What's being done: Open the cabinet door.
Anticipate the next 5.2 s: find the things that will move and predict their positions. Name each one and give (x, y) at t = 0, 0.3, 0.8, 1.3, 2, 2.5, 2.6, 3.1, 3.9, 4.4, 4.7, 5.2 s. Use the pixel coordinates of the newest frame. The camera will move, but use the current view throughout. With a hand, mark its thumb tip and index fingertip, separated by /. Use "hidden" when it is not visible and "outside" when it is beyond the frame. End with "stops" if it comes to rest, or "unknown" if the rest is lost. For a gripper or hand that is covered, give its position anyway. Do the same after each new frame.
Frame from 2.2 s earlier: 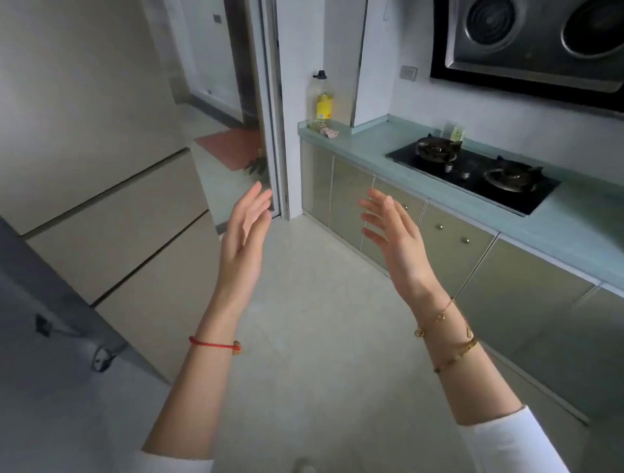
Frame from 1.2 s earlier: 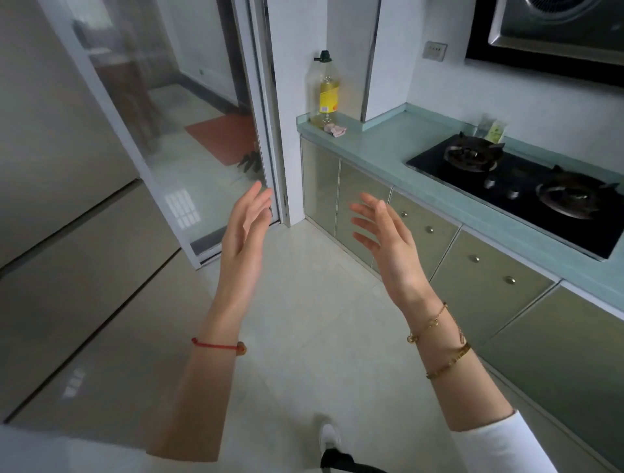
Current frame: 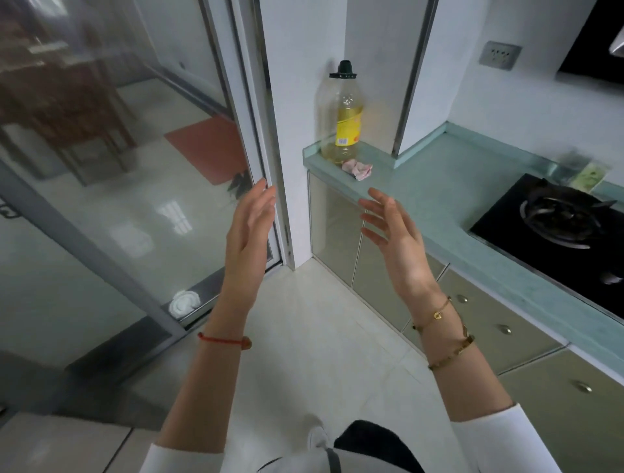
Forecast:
olive cabinet door with silver frame: (333, 227) (333, 227) (333, 227) (333, 227) (333, 227) (333, 227) (333, 227) (332, 223) (318, 238) (293, 239) (285, 227) (283, 220)
left hand: (274, 205)/(272, 182) (277, 167)/(274, 150) (302, 124)/(301, 114) (317, 111)/(320, 103) (326, 175)/(332, 170) (343, 209)/(349, 203) (345, 210)/(351, 204) (353, 206)/(355, 200) (313, 219)/(318, 210) (284, 235)/(278, 223) (261, 224)/(256, 214) (252, 217)/(247, 206)
right hand: (387, 202)/(369, 193) (372, 164)/(357, 161) (368, 122)/(357, 123) (370, 119)/(364, 120) (360, 181)/(355, 179) (360, 216)/(356, 210) (361, 218)/(359, 212) (364, 216)/(366, 210) (322, 222)/(328, 227) (280, 225)/(284, 221) (256, 214)/(262, 211) (248, 206)/(252, 204)

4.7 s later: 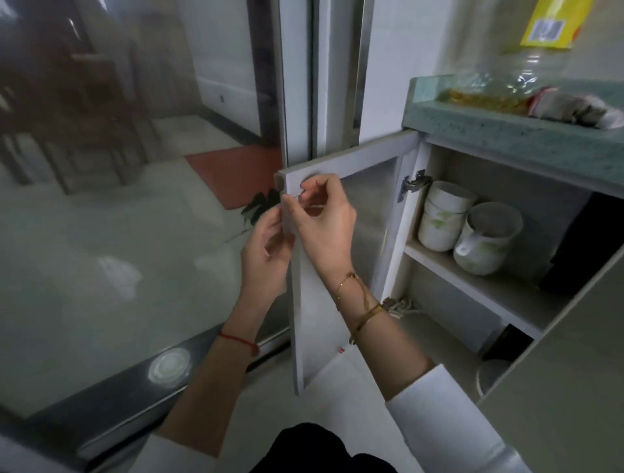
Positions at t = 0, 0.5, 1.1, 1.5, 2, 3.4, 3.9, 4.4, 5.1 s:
olive cabinet door with silver frame: (346, 261) (346, 247) (373, 328) stops
olive cabinet door with silver frame: (570, 390) (570, 390) (570, 390) (570, 390) outside hidden hidden outside outside
left hand: (297, 234)/(287, 205) (275, 216)/(266, 186) (398, 245)/(402, 217) (567, 270)/(568, 235) outside unknown
right hand: (288, 197)/(306, 190) (269, 183)/(280, 177) (418, 219)/(415, 211) (579, 263)/(592, 237) outside unknown

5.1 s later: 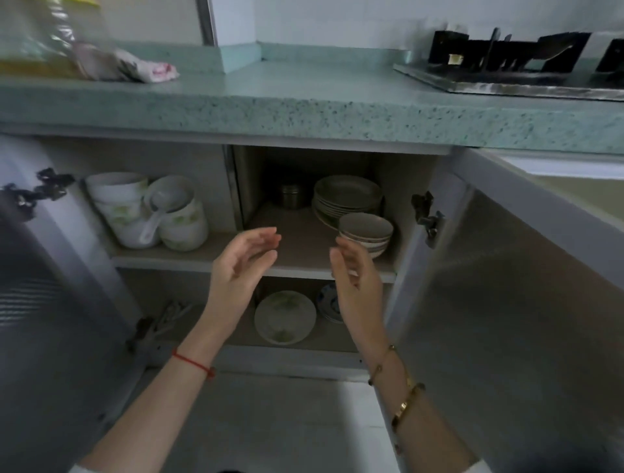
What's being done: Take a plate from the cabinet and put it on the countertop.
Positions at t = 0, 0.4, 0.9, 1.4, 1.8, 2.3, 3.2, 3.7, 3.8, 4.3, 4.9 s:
white plate with green leaf pattern: (285, 317) (285, 317) (285, 317) (285, 317) (286, 317) (285, 319) (269, 329) (267, 276) (273, 241) hidden hidden
left hand: (275, 256)/(277, 234) (265, 307)/(267, 296) (255, 314)/(256, 306) (261, 323)/(261, 311) (258, 325)/(257, 312) (253, 329)/(255, 315) (220, 332)/(222, 314) (163, 278)/(175, 240) (138, 243)/(157, 201) unknown
right hand: (333, 251)/(334, 239) (307, 301)/(305, 298) (301, 312)/(299, 313) (311, 323)/(315, 316) (313, 326)/(312, 320) (313, 329)/(315, 322) (315, 343)/(320, 337) (372, 311)/(379, 300) (410, 284)/(418, 273) unknown

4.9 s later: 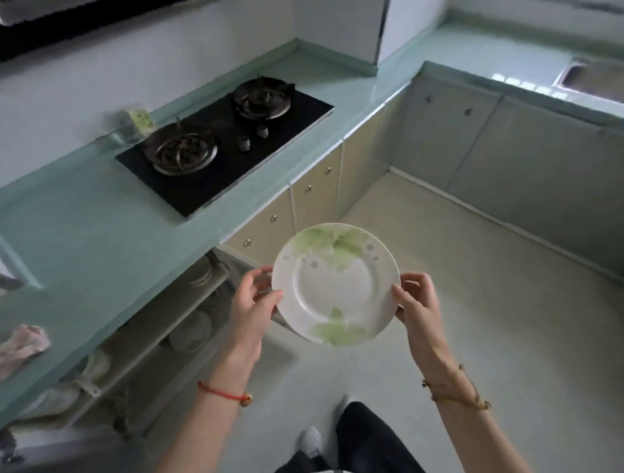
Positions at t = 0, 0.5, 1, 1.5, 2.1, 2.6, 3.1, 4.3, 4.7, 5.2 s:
white plate with green leaf pattern: (335, 284) (460, 214) (506, 150) (491, 82) (484, 45) (485, 15) (480, 4) (468, 29) stops
left hand: (280, 293)/(275, 271) (407, 210)/(409, 188) (460, 145)/(463, 128) (458, 75)/(460, 61) (457, 39)/(459, 26) (462, 10)/outside (459, 2)/outside (451, 28)/(451, 22) (450, 31)/(451, 25) (450, 32)/(450, 27)
right hand: (392, 286)/(395, 282) (518, 228)/(525, 222) (558, 161)/(565, 155) (532, 90)/(535, 87) (518, 50)/(520, 48) (513, 17)/(515, 16) (506, 3)/(507, 4) (488, 31)/(488, 31) stops

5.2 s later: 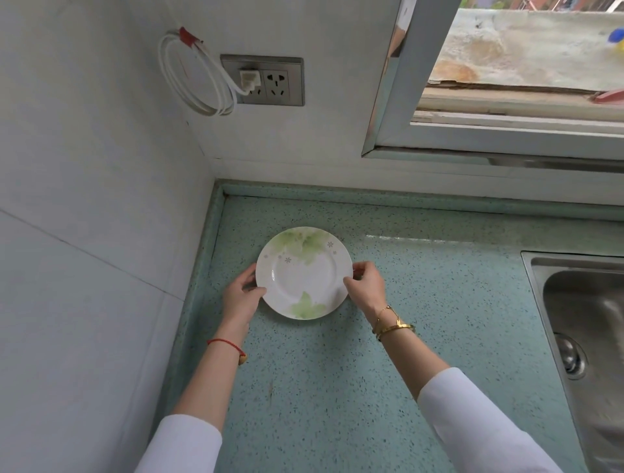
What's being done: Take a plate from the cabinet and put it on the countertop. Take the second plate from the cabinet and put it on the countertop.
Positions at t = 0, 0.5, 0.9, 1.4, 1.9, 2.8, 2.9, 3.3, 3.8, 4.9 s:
left hand: (264, 294)/(257, 264) (251, 296)/(242, 274) (237, 355)/(232, 327) outside unknown
right hand: (349, 279)/(353, 268) (359, 281)/(361, 266) (357, 324)/(352, 304) outside unknown

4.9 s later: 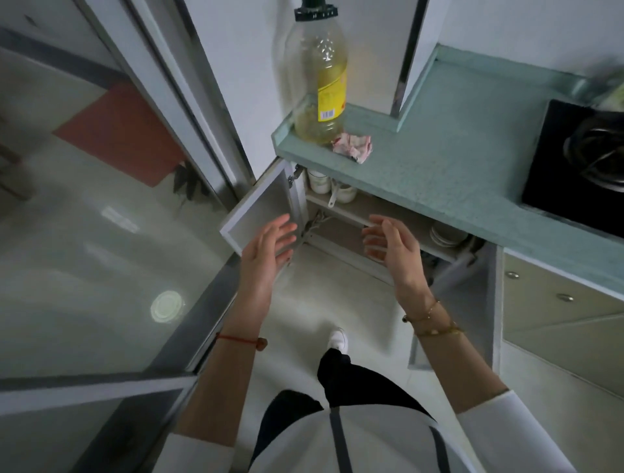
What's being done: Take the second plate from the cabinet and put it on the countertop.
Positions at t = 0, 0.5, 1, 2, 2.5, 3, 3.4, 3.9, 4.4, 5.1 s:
white plate with green leaf pattern: (382, 247) (382, 247) (382, 247) (382, 247) (381, 246) (382, 246) (381, 247) (370, 252) (362, 253) (369, 238)
left hand: (278, 226)/(290, 218) (324, 169)/(335, 169) (340, 164)/(350, 165) (357, 238)/(361, 237) (365, 240)/(366, 234) (366, 244)/(369, 237) (363, 247)/(367, 239) (350, 250)/(352, 241) (338, 249)/(342, 236) (334, 234)/(342, 213)
right hand: (387, 226)/(371, 223) (404, 194)/(393, 190) (405, 201)/(398, 197) (391, 255)/(388, 253) (395, 255)/(398, 254) (393, 255)/(400, 253) (394, 259)/(398, 253) (387, 264)/(387, 261) (382, 269)/(387, 266) (400, 258)/(405, 258)

